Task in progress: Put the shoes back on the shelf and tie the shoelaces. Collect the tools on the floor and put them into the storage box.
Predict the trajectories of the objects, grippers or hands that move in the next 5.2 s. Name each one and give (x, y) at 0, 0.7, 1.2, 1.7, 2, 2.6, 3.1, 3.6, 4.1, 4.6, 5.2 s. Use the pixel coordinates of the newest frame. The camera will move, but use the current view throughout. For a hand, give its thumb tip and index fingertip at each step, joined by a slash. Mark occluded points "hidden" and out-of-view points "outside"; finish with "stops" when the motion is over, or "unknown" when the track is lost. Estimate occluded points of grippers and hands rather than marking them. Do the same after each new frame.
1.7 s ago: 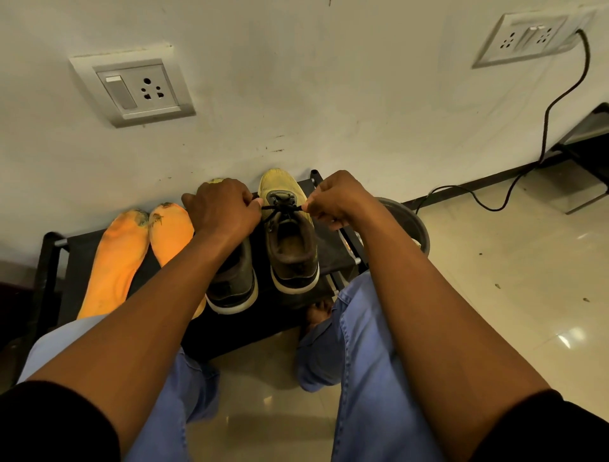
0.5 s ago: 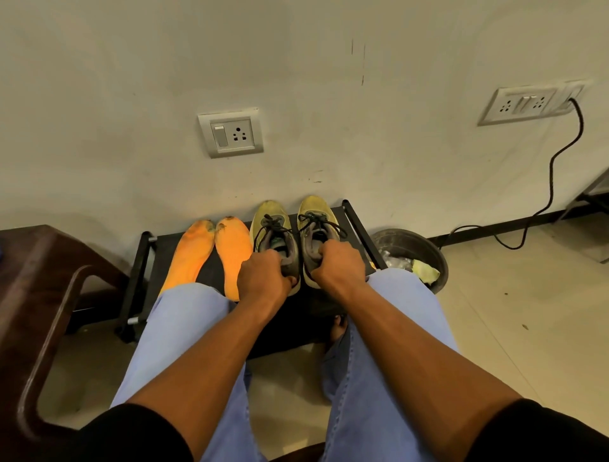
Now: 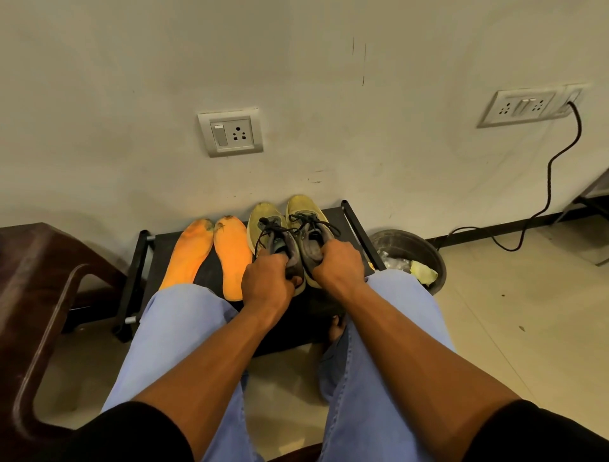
grey and yellow sneaker: (273, 240) (277, 239) (280, 239) (280, 229) (284, 244) stops
grey and yellow sneaker: (311, 235) (315, 235) (318, 236) (317, 230) (331, 257) stops
white and orange glue bottle with blue cap: hidden hidden hidden hidden hidden (454, 383) (454, 383) (454, 373) (457, 368) (421, 343) (404, 339)
left hand: (299, 276)/(291, 269) (299, 275)/(288, 264) (301, 277)/(289, 268) (297, 267)/(288, 242) (310, 259)/(301, 239) (444, 248)/(452, 238) (458, 329)/(459, 335) (437, 356)/(428, 365) (430, 354)/(431, 363) (429, 349)/(417, 347) (409, 342)/(398, 339)
right hand: (316, 268)/(320, 262) (318, 269)/(321, 259) (318, 269)/(321, 261) (304, 252)/(321, 241) (314, 240)/(322, 233) (471, 231)/(475, 223) (485, 350)/(488, 346) (454, 382)/(462, 380) (453, 377)/(459, 377) (423, 355)/(425, 347) (423, 376)/(420, 368)

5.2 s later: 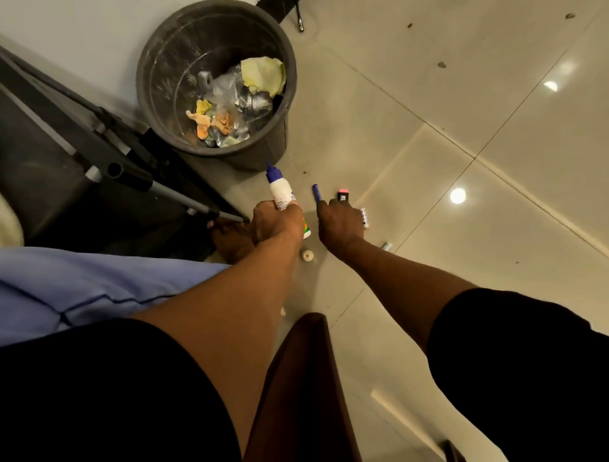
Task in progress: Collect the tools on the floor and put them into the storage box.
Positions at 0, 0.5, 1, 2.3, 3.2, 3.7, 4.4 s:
white and orange glue bottle with blue cap: (286, 201) (295, 207) (304, 182) hidden hidden hidden hidden
blue ballpoint pen: (319, 198) (315, 207) (334, 181) hidden hidden outside hidden
left hand: (292, 204)/(281, 206) (301, 208)/(290, 209) (310, 180)/(298, 182) unknown
right hand: (334, 223)/(328, 214) (330, 228)/(327, 212) (336, 207)/(337, 201) unknown

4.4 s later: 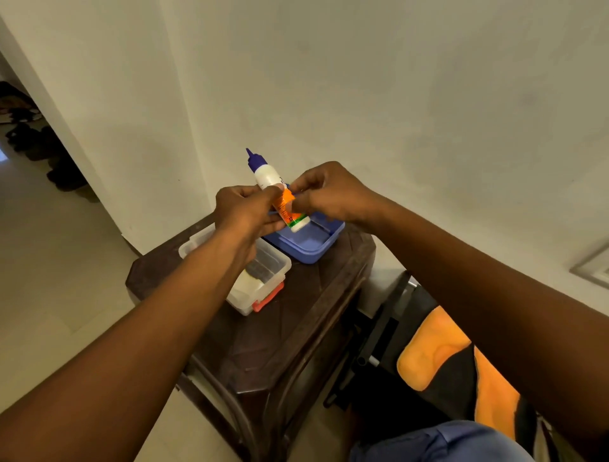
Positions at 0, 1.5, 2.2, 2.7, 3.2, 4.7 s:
white and orange glue bottle with blue cap: (280, 193) (305, 220) hidden hidden hidden hidden
left hand: (284, 188)/(273, 192) (328, 221)/(319, 198) outside outside outside outside
right hand: (289, 206)/(288, 198) (351, 211)/(363, 203) outside outside outside outside

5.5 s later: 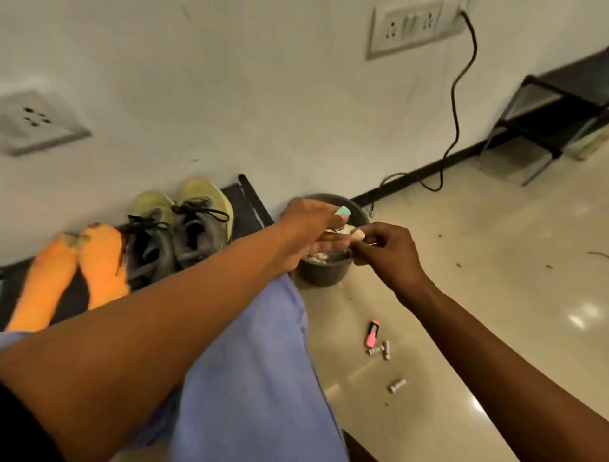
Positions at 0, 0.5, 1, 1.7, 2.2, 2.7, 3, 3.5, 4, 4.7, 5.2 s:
teal thread spool: (343, 213) outside outside outside outside outside outside outside hidden hidden hidden
cream thread spool: (357, 235) outside outside outside outside outside outside outside hidden hidden hidden
left hand: (344, 222)/(344, 217) outside outside outside outside outside outside outside outside (341, 212)/(355, 215) (369, 315)/(367, 316)
right hand: (350, 243)/(351, 239) outside/(10, 209) outside outside outside outside outside outside outside (362, 236)/(355, 234) (399, 358)/(397, 350)

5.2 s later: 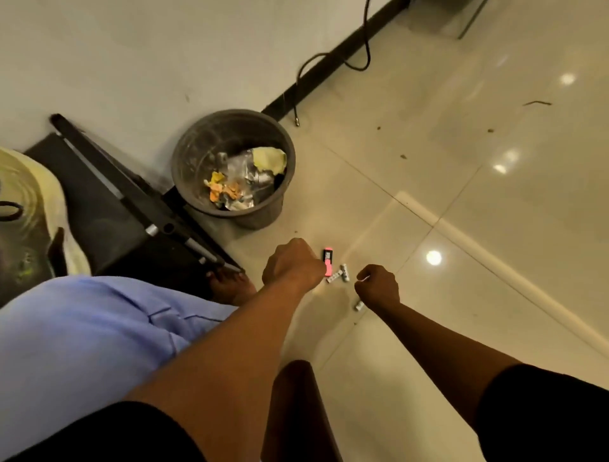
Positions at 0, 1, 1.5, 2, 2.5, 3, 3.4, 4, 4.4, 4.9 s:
small white battery: (360, 305) (321, 278) (310, 282) (313, 283) (286, 228) hidden hidden hidden hidden hidden
small white battery: (344, 272) (346, 271) (347, 271) (346, 274) (313, 218) outside hidden hidden hidden hidden
left hand: (314, 263)/(313, 264) (330, 284)/(324, 269) (302, 285)/(302, 276) (307, 283)/(304, 273) (279, 228)/(285, 222) outside unknown
right hand: (360, 288)/(357, 279) (324, 277)/(323, 273) (347, 281)/(350, 268) (352, 286)/(351, 272) (312, 232)/(308, 216) outside unknown

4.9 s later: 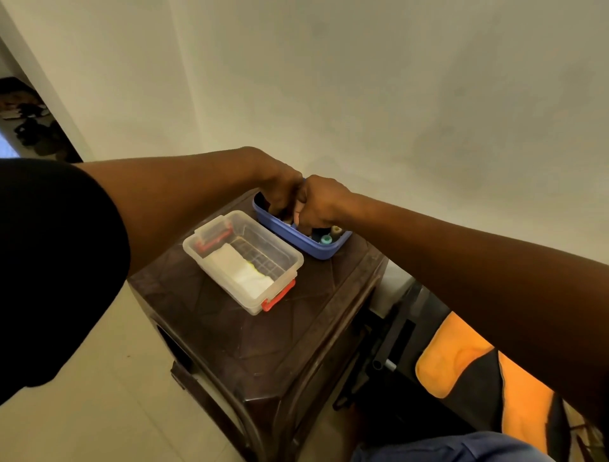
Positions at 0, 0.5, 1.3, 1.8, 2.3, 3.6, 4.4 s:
left hand: (277, 208)/(289, 211) (277, 211)/(283, 214) (307, 189)/(327, 203) outside outside outside outside
right hand: (301, 232)/(299, 220) (306, 233)/(304, 226) (385, 229)/(368, 221) outside outside outside outside

